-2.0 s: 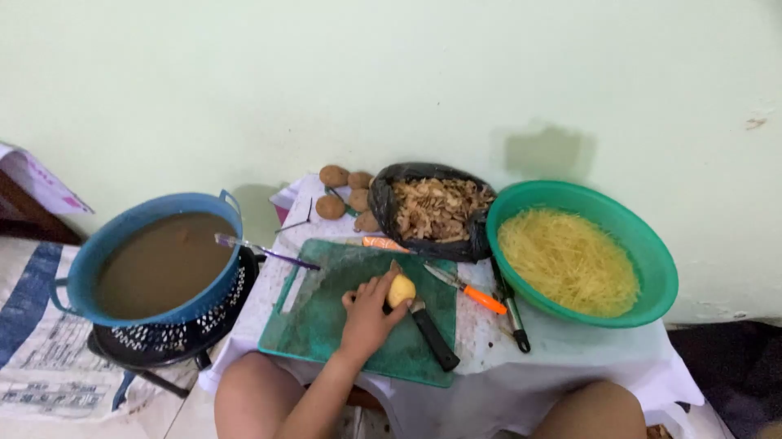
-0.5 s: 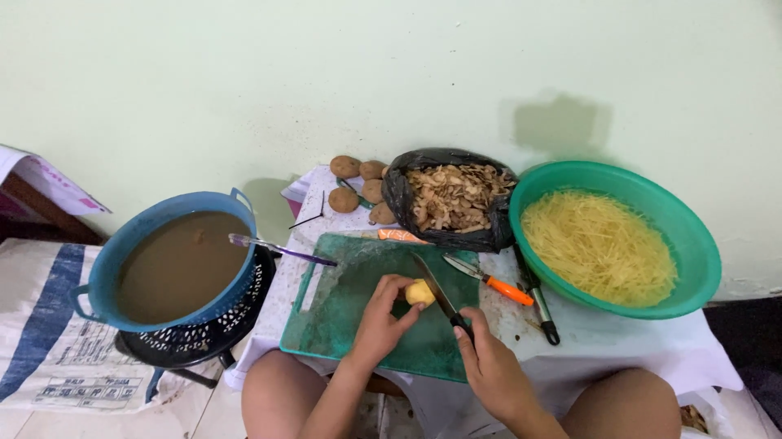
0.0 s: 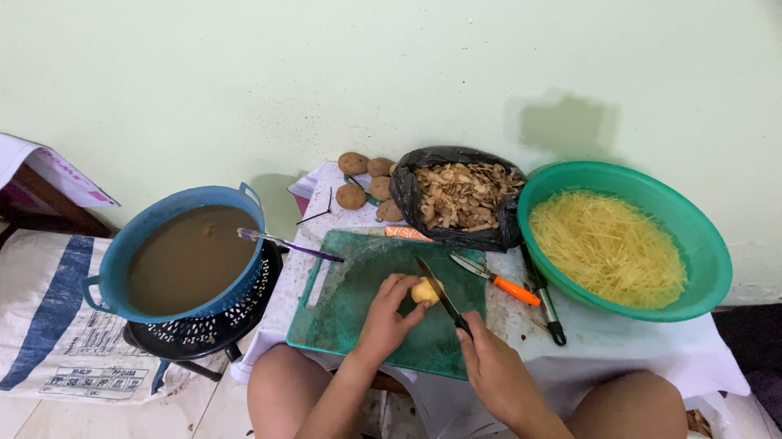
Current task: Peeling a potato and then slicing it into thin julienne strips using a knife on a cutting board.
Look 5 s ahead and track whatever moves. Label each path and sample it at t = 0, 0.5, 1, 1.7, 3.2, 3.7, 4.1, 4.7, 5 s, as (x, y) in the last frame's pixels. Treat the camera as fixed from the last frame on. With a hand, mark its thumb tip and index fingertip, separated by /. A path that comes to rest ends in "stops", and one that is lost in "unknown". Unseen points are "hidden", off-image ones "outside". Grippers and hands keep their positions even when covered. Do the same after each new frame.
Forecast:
black-handled kitchen knife: (447, 305) (441, 304) (438, 305) (431, 303) (509, 337) (478, 337) (470, 331) (458, 322) (464, 340)
peeled potato piece: (425, 291) (426, 288) (426, 288) (426, 288) (452, 290) (446, 304) (438, 305) stops
left hand: (428, 303)/(424, 285) (428, 233)/(424, 204) (464, 232)/(462, 213) (427, 225)/(430, 219) (457, 305)/(450, 280) (441, 333)/(444, 299) (442, 323)/(440, 299) stops
right hand: (457, 333)/(456, 328) (447, 339)/(450, 322) (443, 337)/(444, 317) (440, 329)/(444, 321) (526, 374)/(522, 353) (486, 368)/(483, 355) (482, 362)/(477, 337) (465, 350)/(460, 329) (475, 383)/(472, 354)

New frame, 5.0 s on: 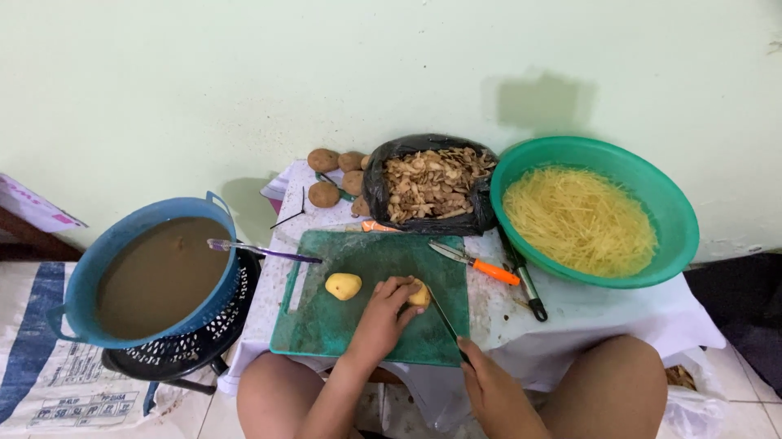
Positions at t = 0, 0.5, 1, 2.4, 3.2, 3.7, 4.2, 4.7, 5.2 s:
black-handled kitchen knife: (448, 327) (446, 317) (435, 306) (443, 321) (451, 324) (443, 320) (444, 328) stops
right hand: (462, 367)/(457, 339) (458, 345)/(451, 325) (443, 342)/(440, 317) (454, 356)/(448, 330) (465, 357)/(456, 333) (453, 351)/(447, 328) (455, 368)/(450, 339) (466, 354)/(458, 331) (456, 353)/(449, 332)

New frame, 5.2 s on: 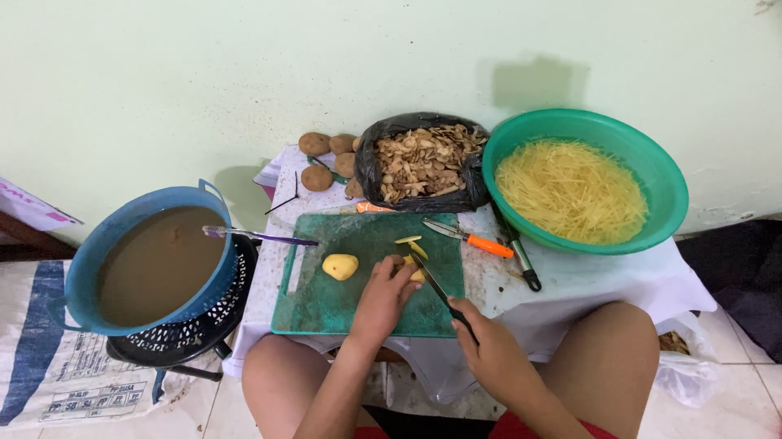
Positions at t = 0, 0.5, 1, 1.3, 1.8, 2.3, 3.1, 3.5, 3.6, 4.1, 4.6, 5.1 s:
black-handled kitchen knife: (445, 298) (441, 305) (445, 299) (443, 297) (430, 284) (448, 317) (442, 299) (426, 284) (426, 285) (451, 322) (442, 304) (425, 287)
right hand: (453, 325)/(446, 305) (449, 330)/(442, 308) (457, 328)/(451, 307) (453, 326)/(446, 304) (440, 313)/(434, 293) (458, 346)/(452, 322) (451, 326)/(444, 302) (433, 308)/(428, 288) (433, 310)/(428, 289) (466, 352)/(459, 330) (454, 334)/(447, 310) (433, 315)/(428, 294)

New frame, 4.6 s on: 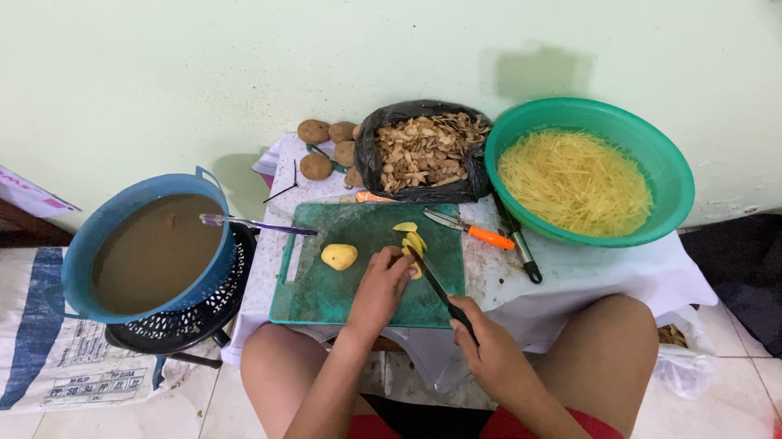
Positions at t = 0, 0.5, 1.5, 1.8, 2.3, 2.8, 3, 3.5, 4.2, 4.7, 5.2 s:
black-handled kitchen knife: (442, 295) (425, 278) (439, 293) (428, 281) (448, 311) (437, 294) (431, 288) (440, 307) (438, 296) (421, 278) (452, 319)
right hand: (454, 326)/(447, 301) (432, 306)/(428, 285) (453, 325)/(443, 288) (438, 312)/(430, 279) (462, 344)/(451, 310) (452, 327)/(441, 291) (444, 321)/(434, 287) (454, 341)/(444, 307) (449, 326)/(438, 293) (431, 309)/(422, 280) (471, 358)/(459, 323)

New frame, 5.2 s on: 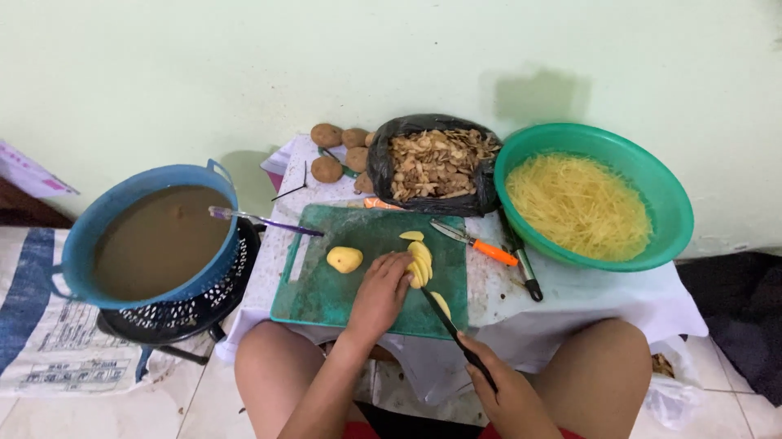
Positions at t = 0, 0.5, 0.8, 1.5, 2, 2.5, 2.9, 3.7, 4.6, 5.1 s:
black-handled kitchen knife: (452, 329) (446, 301) (453, 303) (443, 311) (440, 313) (442, 313) (441, 313) (450, 333) (439, 312) (423, 296)
left hand: (411, 275)/(413, 259) (408, 276)/(411, 264) (407, 277)/(397, 282) (405, 281)/(408, 264) (402, 285)/(410, 279) stops
right hand: (468, 369)/(458, 333) (460, 328)/(449, 300) (463, 336)/(454, 303) (452, 337)/(441, 306) (449, 337)/(438, 306) (453, 339)/(441, 306) (452, 341)/(440, 308) (464, 365)/(452, 329) (453, 344)/(442, 309) (431, 324)/(421, 294)

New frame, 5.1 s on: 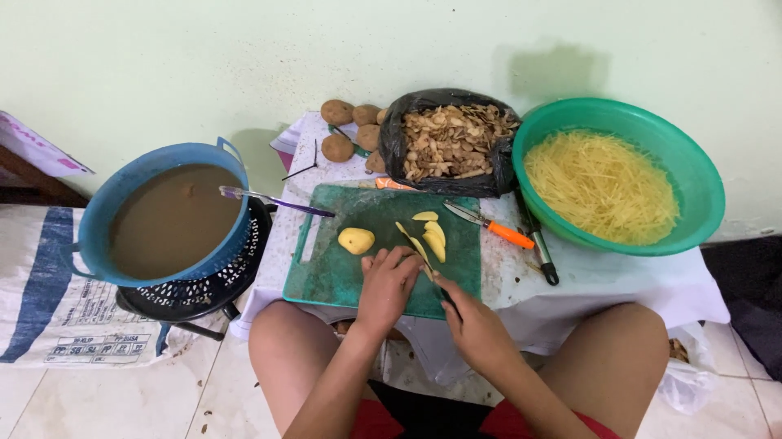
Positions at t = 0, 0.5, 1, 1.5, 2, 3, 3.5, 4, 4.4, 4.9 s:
black-handled kitchen knife: (436, 279) (466, 305) (448, 306) (450, 277) (451, 278) (465, 279) (502, 277) (504, 290) (501, 295) (500, 295)
peeled potato piece: (428, 250) (433, 251) (430, 250) (434, 239) (433, 239) (435, 233) stops
peeled potato half with a dark spot: (356, 240) (356, 240) (356, 240) (356, 240) (356, 240) (358, 239) (372, 212) stops
left hand: (418, 265)/(423, 265) (420, 268)/(421, 263) (403, 262)/(399, 251) (427, 272)/(426, 245) (425, 262)/(412, 238) (368, 252)/(350, 223) (381, 221)/(364, 205) (442, 251)/(426, 239) (443, 252)/(420, 241) (431, 248)/(428, 244)
right hand: (444, 308)/(435, 277) (479, 335)/(468, 302) (462, 332)/(450, 302) (460, 297)/(449, 271) (460, 302)/(449, 275) (479, 303)/(466, 274) (517, 306)/(514, 272) (516, 317)/(511, 290) (512, 321)/(508, 296) (512, 325)/(506, 298)

